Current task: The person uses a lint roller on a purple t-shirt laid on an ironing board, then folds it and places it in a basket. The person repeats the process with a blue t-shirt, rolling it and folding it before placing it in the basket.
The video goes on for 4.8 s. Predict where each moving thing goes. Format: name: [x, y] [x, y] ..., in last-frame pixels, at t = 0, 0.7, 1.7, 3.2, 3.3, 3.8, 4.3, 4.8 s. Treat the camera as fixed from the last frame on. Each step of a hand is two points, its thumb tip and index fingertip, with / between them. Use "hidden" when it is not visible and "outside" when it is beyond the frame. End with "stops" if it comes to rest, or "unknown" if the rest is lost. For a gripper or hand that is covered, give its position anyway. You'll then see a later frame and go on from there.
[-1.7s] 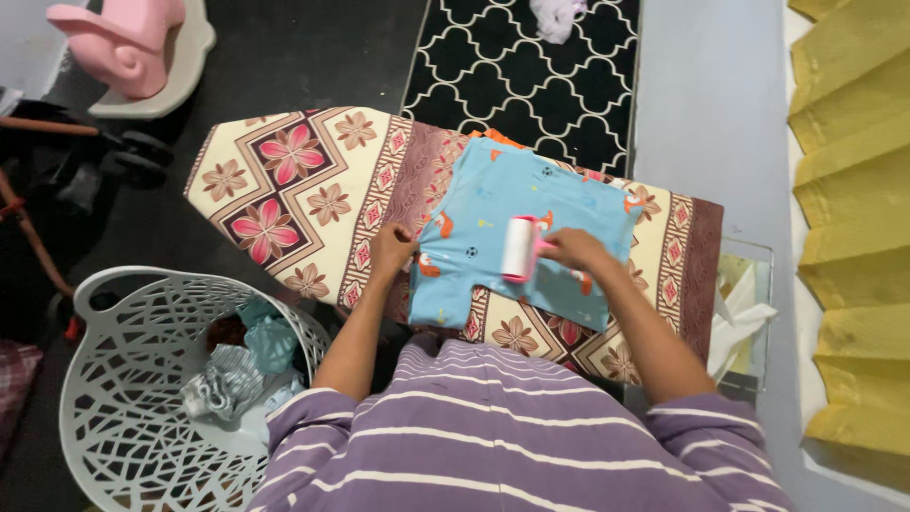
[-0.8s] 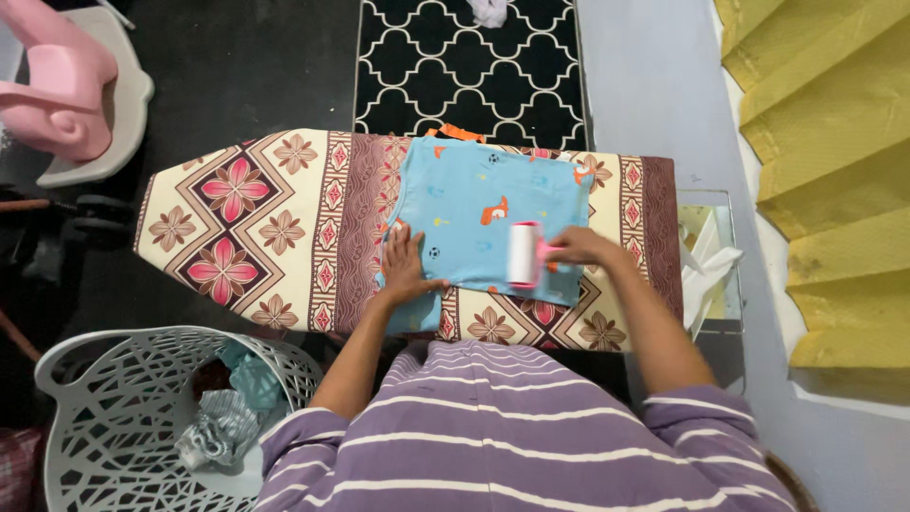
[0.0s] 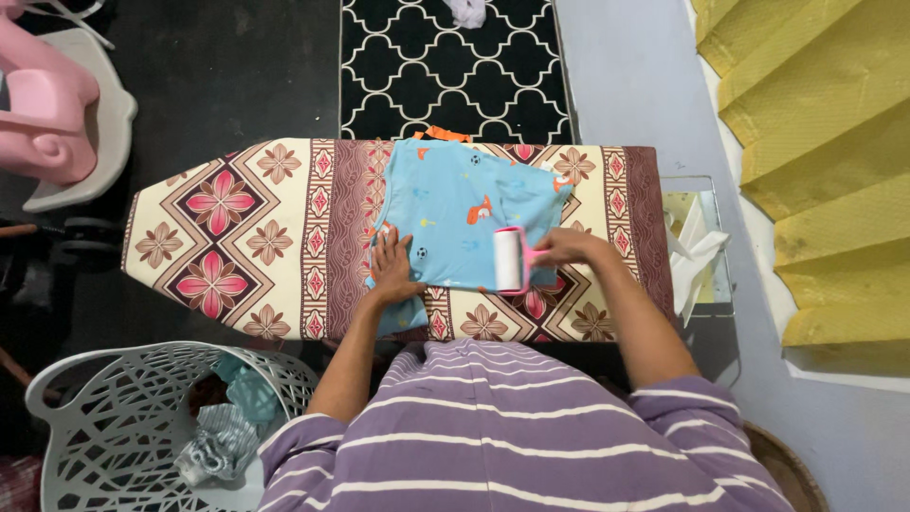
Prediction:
pink lint roller: [515, 260] [632, 211] [634, 211] [612, 252] [601, 222] [539, 247] [549, 205] [548, 179]
blue printed t-shirt: [462, 222] [470, 224] [484, 228] [474, 226] stops
left hand: [425, 286]/[406, 235] [534, 300]/[536, 265] [562, 330]/[576, 313] [452, 280]/[433, 236] [459, 275]/[439, 231] [467, 275]/[433, 216] [469, 277]/[441, 218] [511, 306]/[513, 298]
right hand: [533, 265]/[535, 264] [615, 228]/[625, 227] [575, 180]/[576, 161] [622, 249]/[633, 252] [616, 235]/[619, 241] [539, 249]/[530, 262] [549, 206]/[541, 217] [550, 178]/[541, 192]

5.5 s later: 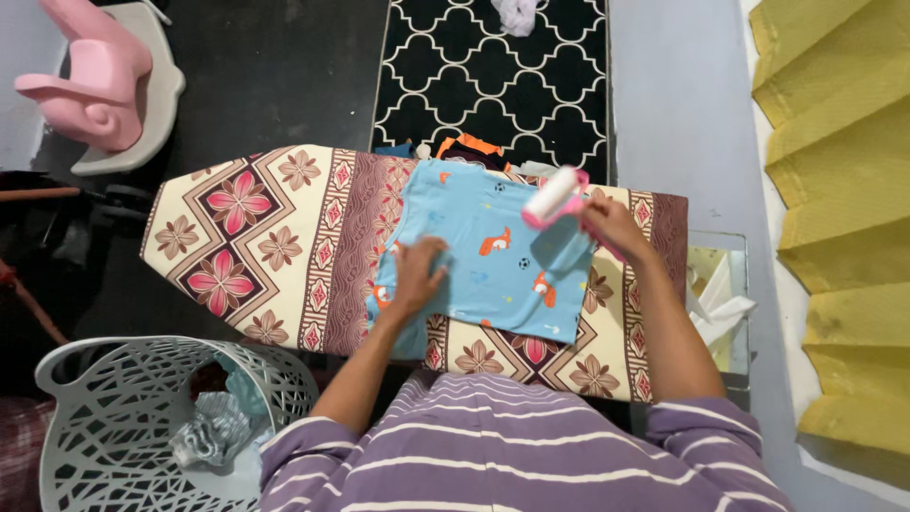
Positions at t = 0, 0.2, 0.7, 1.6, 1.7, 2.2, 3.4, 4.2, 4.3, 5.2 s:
pink lint roller: [560, 201] [548, 216] [471, 178] [479, 204] [499, 220] [410, 220] [422, 271] [617, 255] [632, 265] [653, 331]
blue printed t-shirt: [488, 253] [488, 253] [488, 253] [488, 253] [488, 253] [476, 253] [481, 264] [482, 259] [481, 257] [448, 307]
left hand: [450, 274]/[444, 249] [432, 276]/[411, 229] [439, 282]/[404, 226] [435, 282]/[405, 232] [423, 276]/[402, 236] [386, 262]/[377, 262] [378, 264]/[376, 268] [380, 255]/[370, 250] [383, 250]/[371, 242] [396, 271]/[423, 260]
right hand: [578, 207]/[578, 215] [563, 224]/[566, 228] [491, 190]/[496, 192] [509, 205]/[510, 208] [524, 218]/[530, 223] [439, 221]/[446, 217] [451, 261]/[459, 252] [625, 259]/[622, 263] [635, 266]/[630, 269] [442, 257]/[448, 258]

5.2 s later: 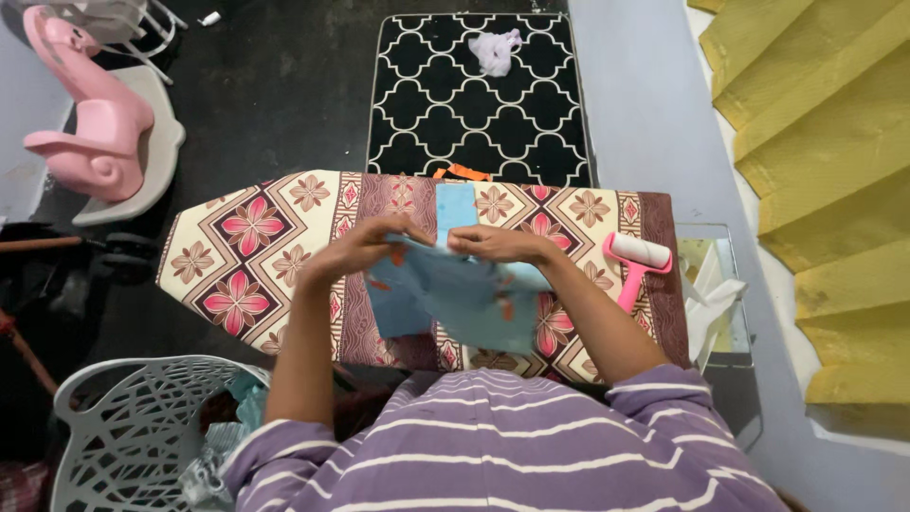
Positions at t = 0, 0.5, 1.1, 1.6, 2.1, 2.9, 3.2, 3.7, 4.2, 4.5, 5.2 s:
pink lint roller: [637, 260] [637, 260] [637, 260] [637, 260] [637, 260] [637, 260] [637, 260] [637, 260] [637, 260] [637, 260] [564, 249]
blue printed t-shirt: [458, 287] [455, 270] [538, 251] [639, 153] [500, 267] [486, 249] [493, 139] [482, 230] [476, 245] [478, 263] [476, 261]
left hand: [408, 254]/[432, 242] [394, 238]/[396, 225] [467, 141]/[473, 150] [546, 80]/[564, 82] [422, 197]/[425, 183] [416, 254]/[419, 253] [404, 150]/[386, 125] [419, 269]/[408, 266] [397, 303]/[395, 309] [388, 318]/[385, 330] [351, 312]/[347, 316]
right hand: [448, 245]/[453, 250] [506, 262]/[501, 249] [558, 263]/[548, 251] [686, 206]/[701, 169] [458, 319]/[444, 287] [569, 256]/[560, 258] [618, 146]/[607, 136] [569, 269]/[579, 268] [562, 304]/[572, 302] [571, 319]/[580, 317] [586, 273]/[592, 268]

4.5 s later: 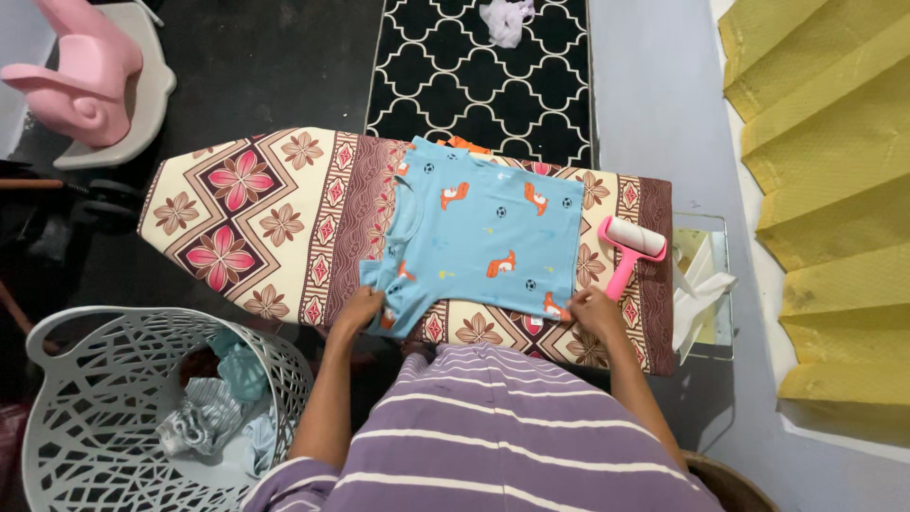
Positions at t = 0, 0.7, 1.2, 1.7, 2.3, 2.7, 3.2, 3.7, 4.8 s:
pink lint roller: [631, 247] [586, 225] [441, 271] [413, 252] [413, 256] [540, 265] [481, 265] [605, 270] [591, 165]
left hand: [386, 289]/[382, 300] [348, 279]/[344, 284] [389, 266]/[380, 267] [387, 267]/[381, 270] [384, 263]/[377, 271] [382, 259]/[372, 261] [430, 252]/[421, 228] [435, 251]/[422, 223] unknown
right hand: [571, 301]/[580, 300] [592, 256]/[598, 250] [478, 268]/[486, 268] [444, 256]/[455, 245] [444, 266]/[453, 254] [558, 273]/[573, 276] [490, 278]/[501, 274] [607, 287]/[627, 290] [568, 195]/[559, 202]

